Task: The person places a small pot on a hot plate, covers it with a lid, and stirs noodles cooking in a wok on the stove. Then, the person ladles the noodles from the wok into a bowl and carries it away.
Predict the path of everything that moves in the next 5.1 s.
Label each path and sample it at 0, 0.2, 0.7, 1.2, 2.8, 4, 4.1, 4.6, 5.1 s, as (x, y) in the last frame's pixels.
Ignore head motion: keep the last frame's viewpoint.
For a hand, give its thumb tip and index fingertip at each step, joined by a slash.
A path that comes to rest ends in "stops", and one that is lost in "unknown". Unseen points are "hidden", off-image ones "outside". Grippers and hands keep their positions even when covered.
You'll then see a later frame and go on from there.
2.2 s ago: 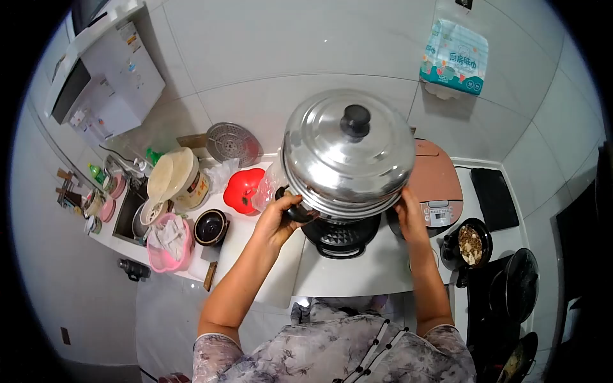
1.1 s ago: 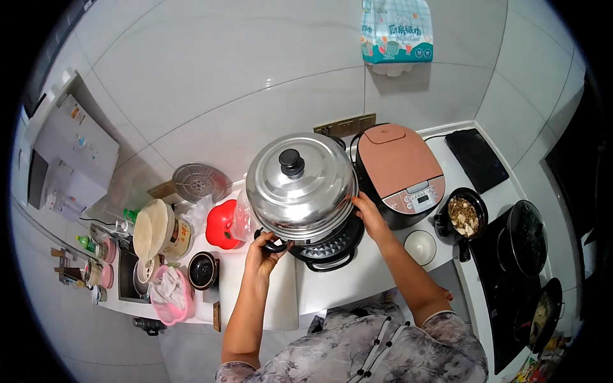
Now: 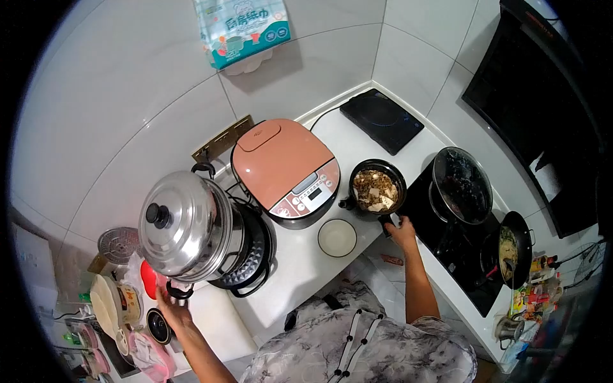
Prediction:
small black clay pot: (376, 190) (376, 190) (374, 190) (376, 186) (388, 95) stops
left hand: (155, 289)/(159, 282) (145, 281)/(131, 275) (347, 223)/(350, 212) (353, 203)/(355, 197) (351, 159)/(350, 157) (352, 159)/(352, 156) (352, 159)/(353, 156) (363, 168)/(364, 165) (369, 172)/(369, 170)
right hand: (388, 222)/(402, 215) (382, 222)/(387, 223) (380, 222)/(380, 224) (381, 215)/(380, 219) (388, 107)/(388, 111) (385, 105)/(385, 109) stops

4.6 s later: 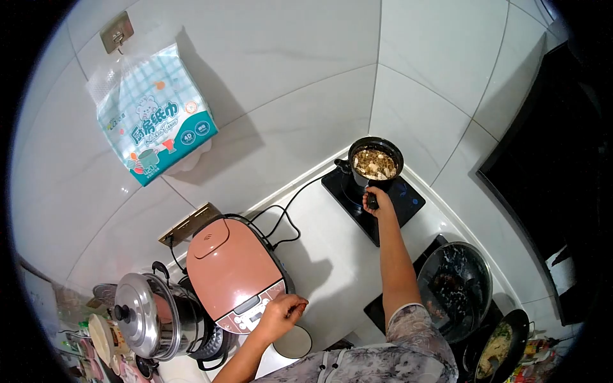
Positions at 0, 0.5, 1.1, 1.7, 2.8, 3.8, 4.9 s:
black clay pot lid: (145, 365) (145, 365) (145, 365) (145, 365) (145, 365) (145, 365) outside
left hand: (302, 308)/(304, 304) (308, 314)/(310, 310) (311, 330)/(311, 322) outside outside (148, 381)/(158, 381) outside
right hand: (367, 187)/(367, 193) (367, 186)/(366, 193) (390, 202)/(373, 208) (280, 369)/(279, 370) outside outside outside

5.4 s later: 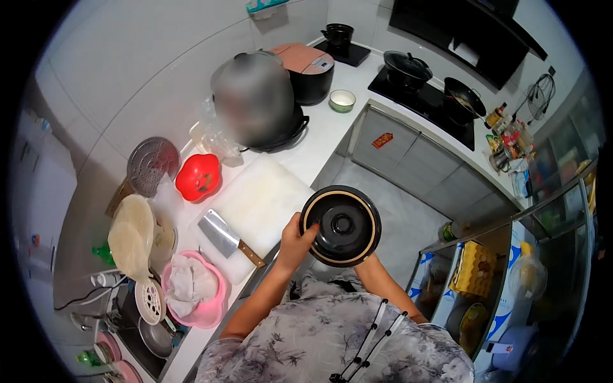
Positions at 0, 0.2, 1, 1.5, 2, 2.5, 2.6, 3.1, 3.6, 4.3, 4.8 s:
black clay pot lid: (340, 226) (348, 222) (395, 172) (408, 147) (407, 138) (399, 92) (395, 86) (388, 40) (369, 25) (356, 51) (334, 61)
left hand: (316, 225)/(317, 219) (330, 215)/(331, 211) (370, 142)/(395, 150) (408, 148)/(407, 143) (406, 134)/(404, 132) (401, 88)/(400, 89) (395, 82)/(395, 85) (369, 61)/(371, 61) (348, 45)/(349, 50) (344, 43)/(345, 48) unknown
right hand: (349, 214)/(337, 212) (361, 210)/(350, 207) (424, 158)/(428, 143) (433, 150)/(437, 125) (426, 139)/(433, 120) (408, 96)/(413, 88) (403, 89)/(409, 81) (398, 38)/(393, 39) (377, 25)/(375, 27) (356, 46)/(363, 48) (334, 58)/(337, 54)

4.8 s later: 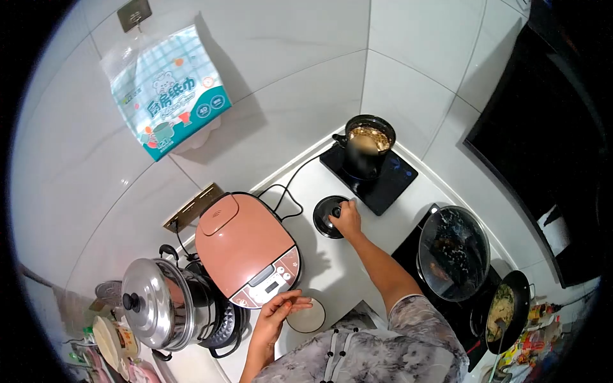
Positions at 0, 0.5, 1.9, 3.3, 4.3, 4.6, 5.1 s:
green and white bowl: (306, 315) (306, 315) (306, 315) (306, 315) (310, 315) (415, 353) (497, 359)
gray ladle with mint handle: (501, 331) (501, 331) (501, 331) (501, 331) (502, 343) (511, 334) (527, 315)
right hand: (332, 216)/(341, 205) (327, 222)/(337, 212) (293, 325)/(299, 324) outside (497, 367)/(507, 363) (516, 351)/(520, 348) (530, 334)/(534, 328)

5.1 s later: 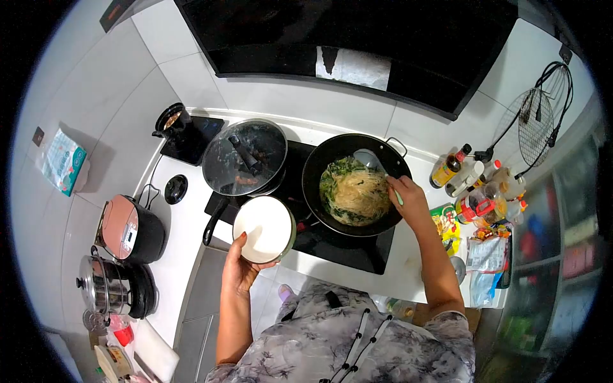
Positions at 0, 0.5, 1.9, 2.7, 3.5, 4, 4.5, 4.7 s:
green and white bowl: (264, 230) (263, 222) (252, 205) (219, 213) (207, 214) (248, 203) (265, 204) (256, 208)
gray ladle with mint handle: (379, 170) (362, 189) (378, 177) (364, 210) (364, 201) (364, 201) (368, 192) (375, 192)
left hand: (242, 233)/(256, 228) (242, 225)/(257, 220) (236, 209)/(251, 206) (209, 217)/(225, 213) (198, 218)/(211, 211) (235, 205)/(251, 203) (248, 206)/(264, 202) (241, 211)/(256, 208)
right hand: (391, 190)/(390, 179) (370, 214)/(367, 202) (385, 199)/(383, 188) (360, 256)/(359, 239) (295, 228)/(306, 214) (368, 275)/(365, 273) (363, 224)/(371, 212) (377, 219)/(386, 210)

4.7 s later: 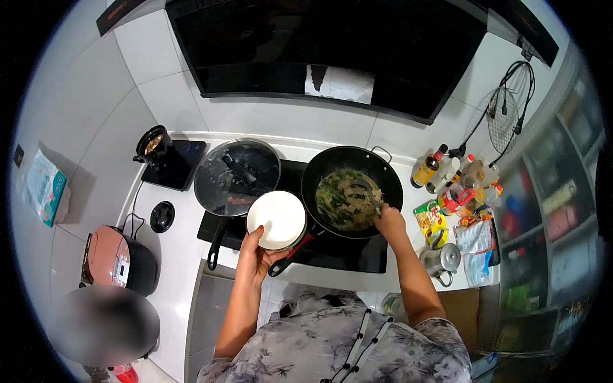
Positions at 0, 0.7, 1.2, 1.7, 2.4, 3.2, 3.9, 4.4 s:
green and white bowl: (277, 220) (269, 226) (292, 217) (295, 223) (299, 225) (290, 218) stops
gray ladle with mint handle: (372, 196) (336, 191) (391, 201) (368, 193) (385, 184) (373, 177) (370, 175) (355, 190)
left hand: (260, 226)/(269, 223) (252, 233)/(262, 229) (276, 222)/(282, 219) (280, 229)/(285, 227) (285, 231)/(290, 229) (275, 224)/(281, 222) stops
right hand: (378, 219)/(384, 211) (349, 211)/(351, 204) (417, 220)/(413, 212) (392, 208)/(389, 202) (403, 198)/(403, 196) (389, 194)/(391, 196) (390, 195)/(391, 189) (386, 201)/(377, 192)

